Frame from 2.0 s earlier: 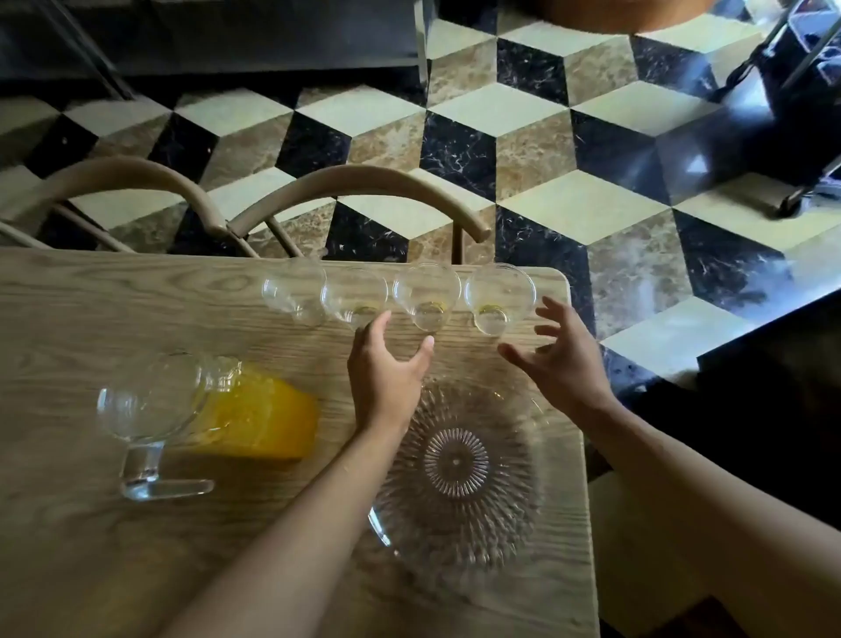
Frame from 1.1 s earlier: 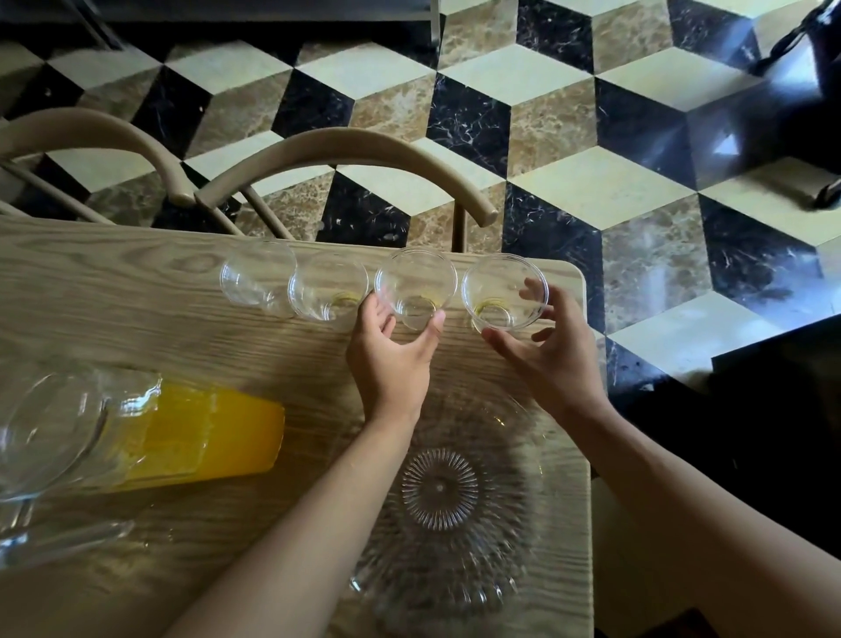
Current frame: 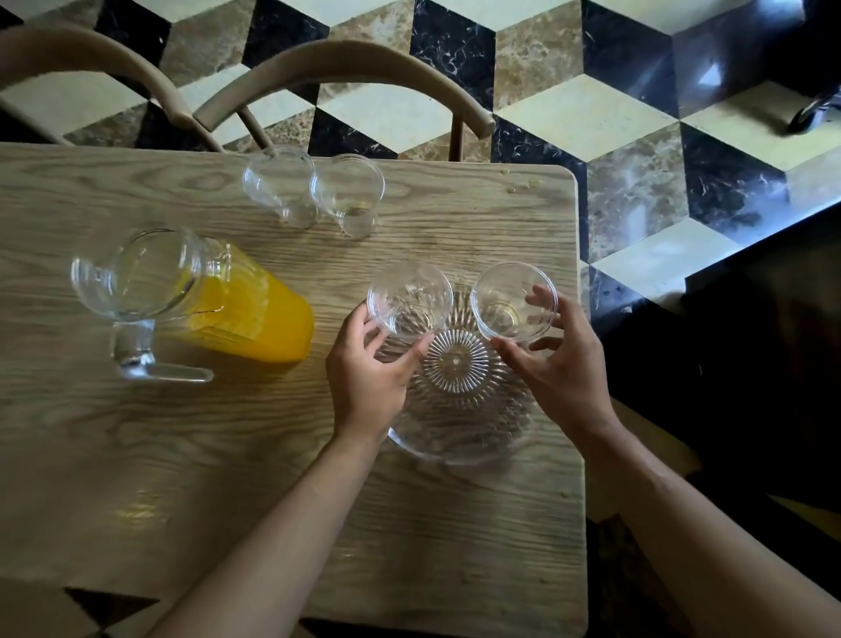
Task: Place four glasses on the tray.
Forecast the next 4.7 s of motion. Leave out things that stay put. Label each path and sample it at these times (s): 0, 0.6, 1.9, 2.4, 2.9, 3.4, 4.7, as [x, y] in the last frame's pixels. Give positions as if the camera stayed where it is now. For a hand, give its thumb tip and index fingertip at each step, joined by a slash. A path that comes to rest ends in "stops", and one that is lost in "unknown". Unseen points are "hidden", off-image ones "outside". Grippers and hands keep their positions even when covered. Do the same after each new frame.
clear plastic cup: [350, 195] [350, 195] [350, 195] [350, 195] [354, 197] [325, 119] [518, 390]
clear plastic cup: [282, 185] [282, 185] [282, 185] [282, 185] [285, 182] [199, 95] [397, 404]
left hand: [433, 337]/[373, 303] [438, 344]/[382, 300] [177, 195]/[52, 93] [259, 249]/[233, 192] [306, 232]/[282, 173] [243, 167]/[207, 98] [426, 442]/[373, 376]
right hand: [493, 342]/[531, 289] [487, 353]/[524, 300] [370, 216]/[405, 123] [400, 238]/[410, 170] [366, 240]/[363, 183] [332, 173]/[348, 113] [495, 434]/[528, 365]

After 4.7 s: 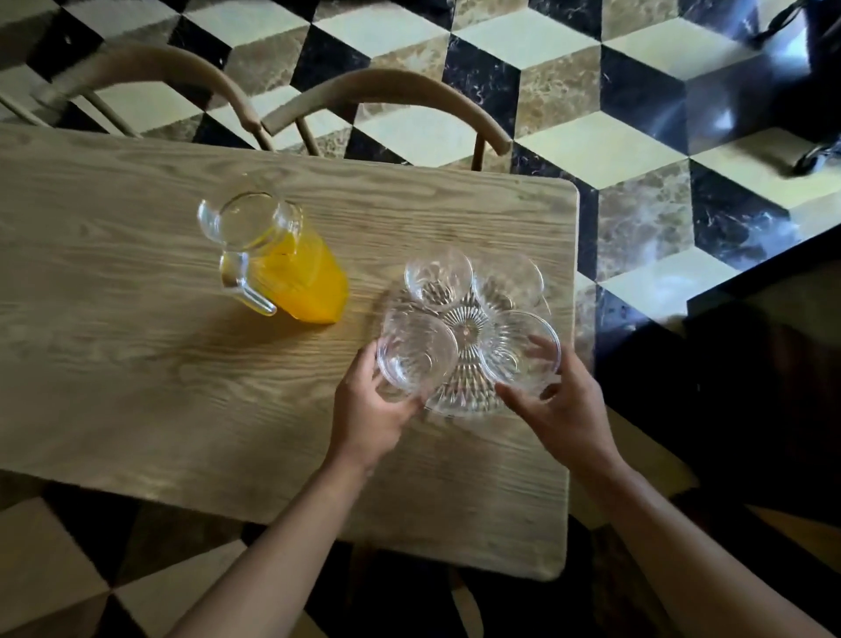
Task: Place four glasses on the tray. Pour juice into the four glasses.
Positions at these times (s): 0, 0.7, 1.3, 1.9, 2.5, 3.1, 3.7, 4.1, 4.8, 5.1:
left hand: [436, 396]/[395, 338] [440, 393]/[402, 339] [360, 353]/[373, 300] [394, 246]/[431, 255] [395, 255]/[422, 262] [352, 260]/[376, 248] [189, 395]/[198, 357] [234, 323]/[227, 269] [295, 313]/[302, 247] [286, 327]/[281, 267]
right hand: [496, 392]/[528, 339] [491, 401]/[519, 346] [569, 358]/[565, 315] [563, 336]/[530, 285] [559, 338]/[535, 285] [568, 332]/[569, 267] [297, 339]/[296, 306] [251, 296]/[258, 285] [268, 291]/[260, 297] [262, 297]/[245, 307]

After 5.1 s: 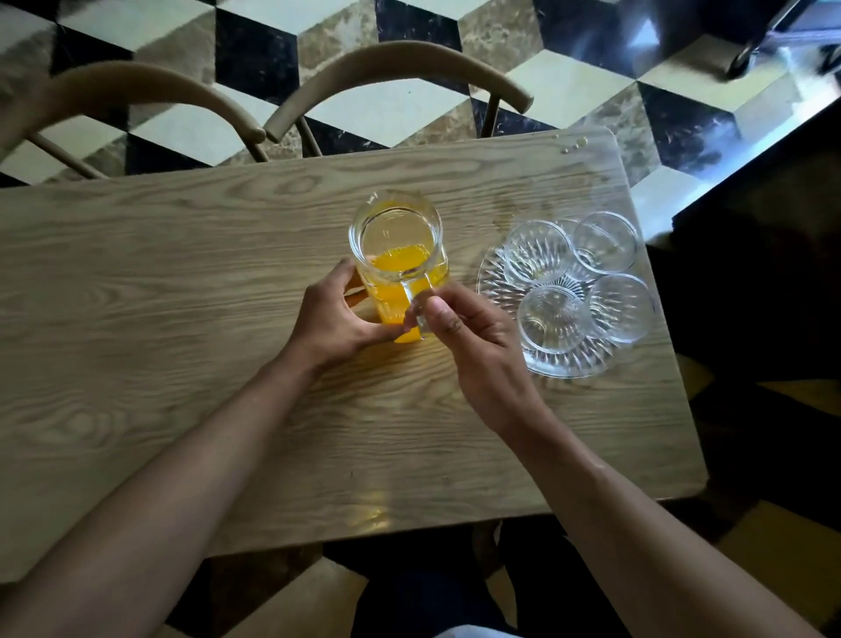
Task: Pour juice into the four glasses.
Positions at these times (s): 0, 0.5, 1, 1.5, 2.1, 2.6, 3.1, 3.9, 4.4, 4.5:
glass pitcher of orange juice: [402, 267] [533, 385] [740, 436] [734, 369] [740, 354] [734, 347] [738, 346] [737, 340] [742, 337] [744, 338]
left hand: [416, 331]/[381, 275] [533, 433]/[475, 373] [737, 470]/[649, 413] [752, 414]/[666, 374] [782, 393]/[696, 364] [780, 383]/[700, 366] [790, 380]/[706, 377] [779, 370]/[726, 377] [789, 365]/[735, 372] [792, 365]/[737, 373]
right hand: [431, 305]/[414, 319] [631, 417]/[614, 455] outside/[832, 455] [818, 341]/[822, 379] [783, 306]/[774, 341] [752, 289]/[750, 326] [742, 279]/[744, 315] [714, 264]/[715, 302] stops

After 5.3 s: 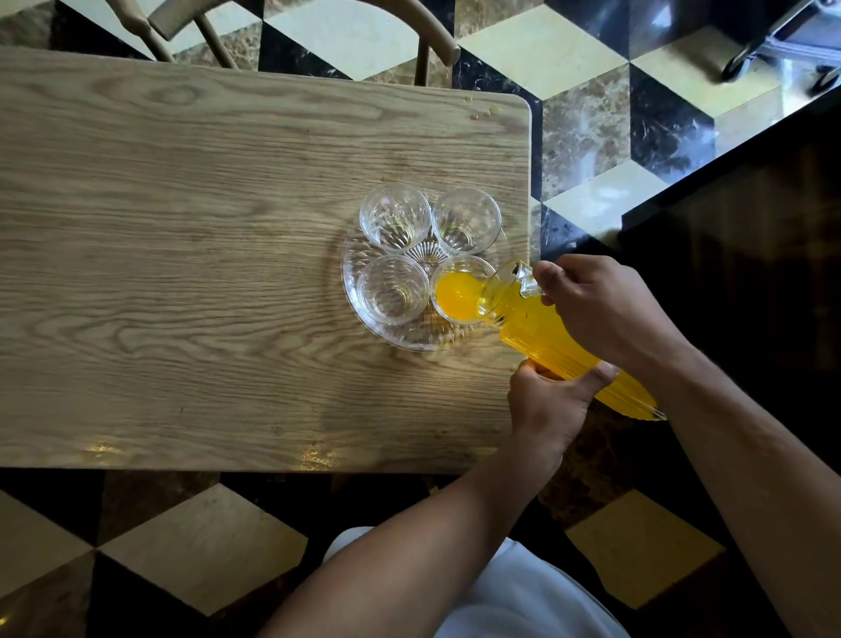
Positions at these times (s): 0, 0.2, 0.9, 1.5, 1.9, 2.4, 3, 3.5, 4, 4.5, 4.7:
glass pitcher of orange juice: [566, 341] [567, 340] [569, 340] [579, 297] [581, 254] [578, 242] [575, 240] stops
left hand: [612, 370]/[569, 374] [614, 368]/[570, 375] [642, 367]/[570, 368] [648, 308]/[565, 321] [622, 273]/[576, 289] [627, 252]/[584, 274] [628, 230]/[565, 278] [625, 229]/[576, 278] [629, 225]/[578, 277] [640, 220]/[574, 277] [645, 216]/[577, 276]
right hand: [536, 256]/[545, 298] [537, 254]/[547, 298] [540, 254]/[544, 295] [578, 210]/[577, 253] [564, 166]/[569, 210] [539, 157]/[551, 199] [526, 159]/[539, 198] [519, 157]/[531, 195] [513, 154]/[528, 192] [525, 152]/[534, 186] [523, 151]/[535, 185]

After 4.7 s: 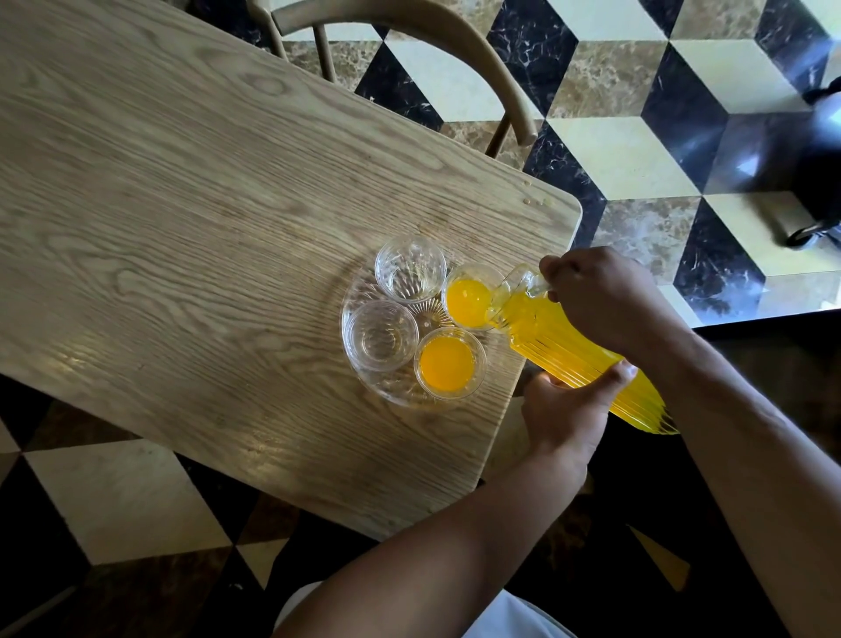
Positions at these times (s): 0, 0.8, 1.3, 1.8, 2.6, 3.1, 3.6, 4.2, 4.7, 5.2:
glass pitcher of orange juice: [580, 353] [574, 348] [540, 357] [497, 376] [485, 379] stops
left hand: [649, 362]/[569, 387] [626, 363]/[565, 383] [594, 378]/[535, 395] [564, 388]/[511, 405] [556, 393]/[511, 415] [553, 391]/[513, 418] [550, 389]/[513, 419] [570, 392]/[517, 421] [551, 386]/[514, 414] [557, 385]/[515, 415]
right hand: [551, 256]/[553, 291] [553, 254]/[554, 300] [514, 270]/[522, 320] [458, 293]/[469, 340] [432, 295]/[453, 335] [428, 291]/[450, 332] [420, 289]/[443, 331] [425, 287]/[448, 328] stops

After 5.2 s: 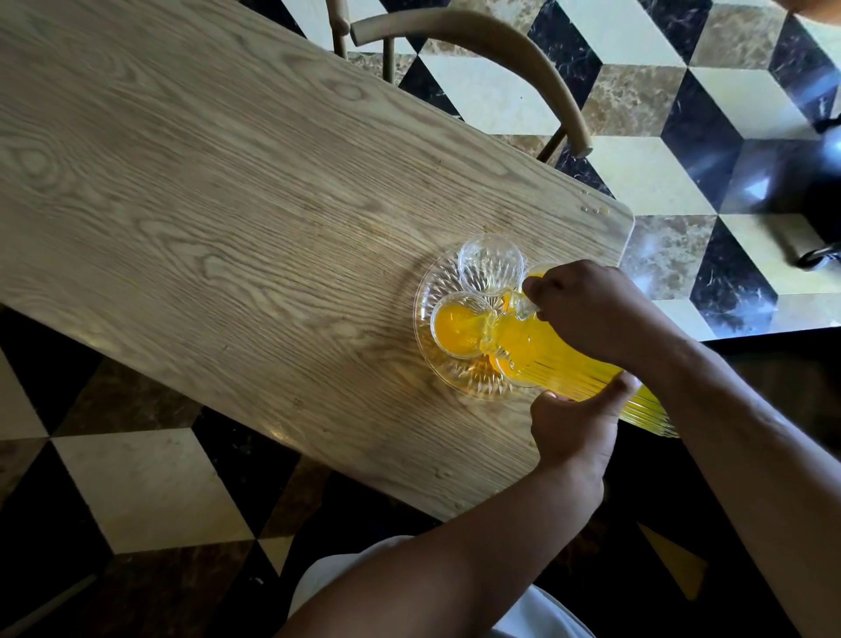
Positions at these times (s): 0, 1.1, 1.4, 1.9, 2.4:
glass pitcher of orange juice: [573, 364] [601, 348] [610, 321] [601, 312] [591, 303]
left hand: [641, 374]/[588, 405] [671, 351]/[592, 377] [683, 319]/[597, 357] [663, 298]/[592, 346] unknown
right hand: [522, 277]/[541, 315] [559, 247]/[568, 285] [577, 222]/[581, 260] [556, 210]/[559, 248] [542, 202]/[548, 243]

